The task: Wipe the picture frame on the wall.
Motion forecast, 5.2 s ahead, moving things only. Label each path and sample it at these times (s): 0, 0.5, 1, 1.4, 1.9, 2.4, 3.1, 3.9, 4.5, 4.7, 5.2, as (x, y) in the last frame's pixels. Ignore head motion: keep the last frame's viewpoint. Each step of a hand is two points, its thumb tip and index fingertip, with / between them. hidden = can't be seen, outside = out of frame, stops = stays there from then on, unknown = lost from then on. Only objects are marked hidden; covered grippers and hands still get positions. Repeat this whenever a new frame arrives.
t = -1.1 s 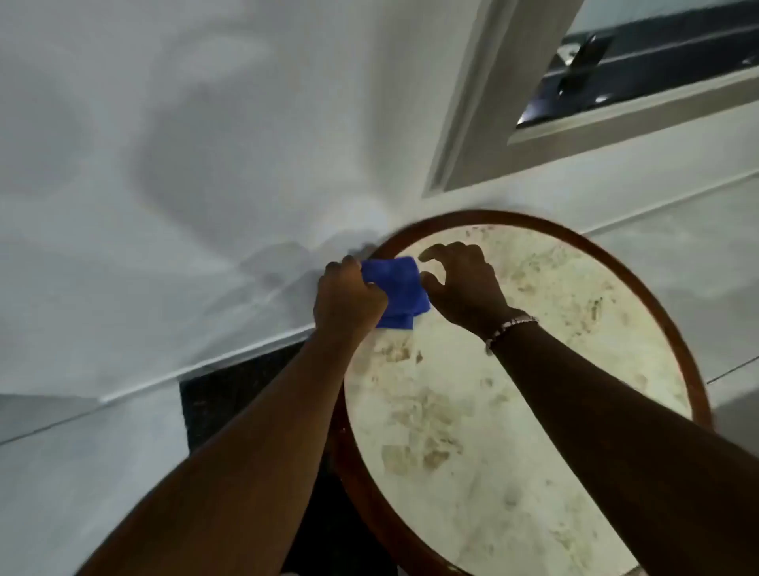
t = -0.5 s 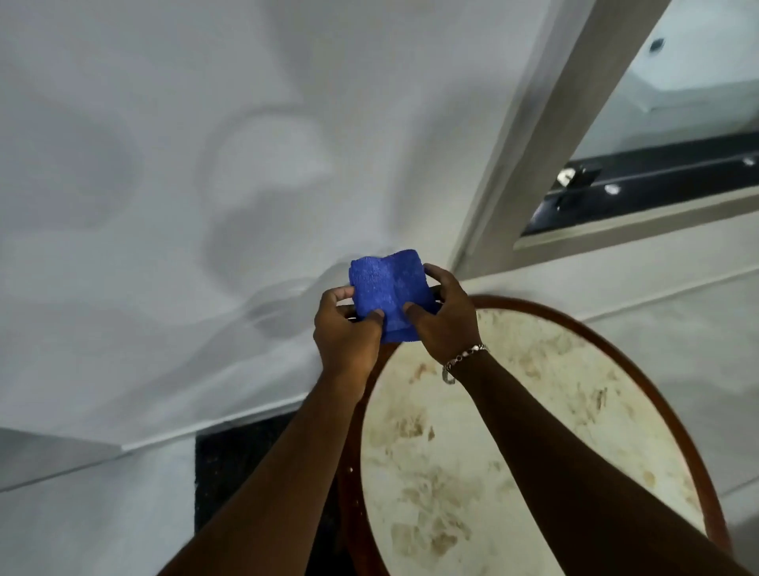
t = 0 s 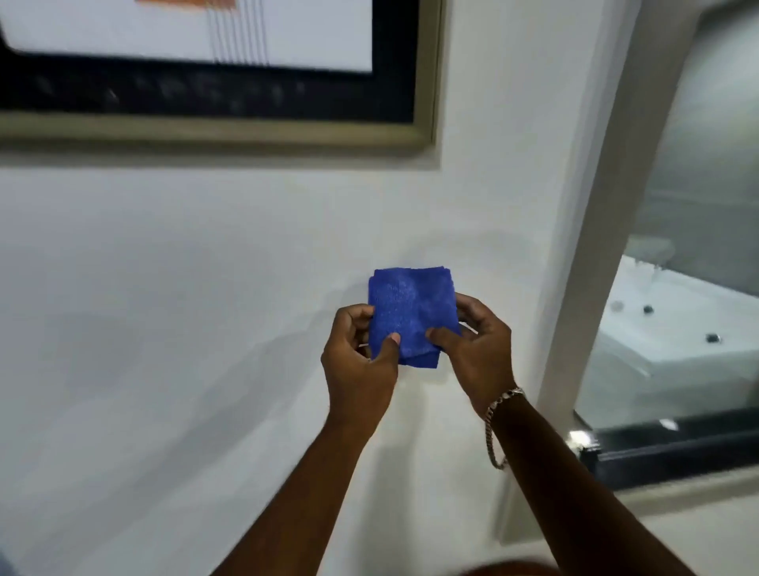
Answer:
blue rag: (412, 315) (377, 72) (357, 106) (334, 102) (322, 102) (284, 123) (250, 109) (144, 119) (57, 108) (74, 112) (297, 128)
left hand: (395, 328)/(377, 305) (351, 97)/(341, 75) outside outside (212, 6)/outside (183, 14)/outside (118, 7)/outside outside outside outside outside
right hand: (428, 327)/(438, 293) (387, 110)/(405, 45) (326, 114)/(352, 81) (306, 116)/(326, 90) (294, 93)/(316, 76) (256, 124)/(280, 91) (220, 99)/(251, 78) (94, 119)/(126, 89) outside/(1, 70) outside/(19, 95) (247, 159)/(266, 109)

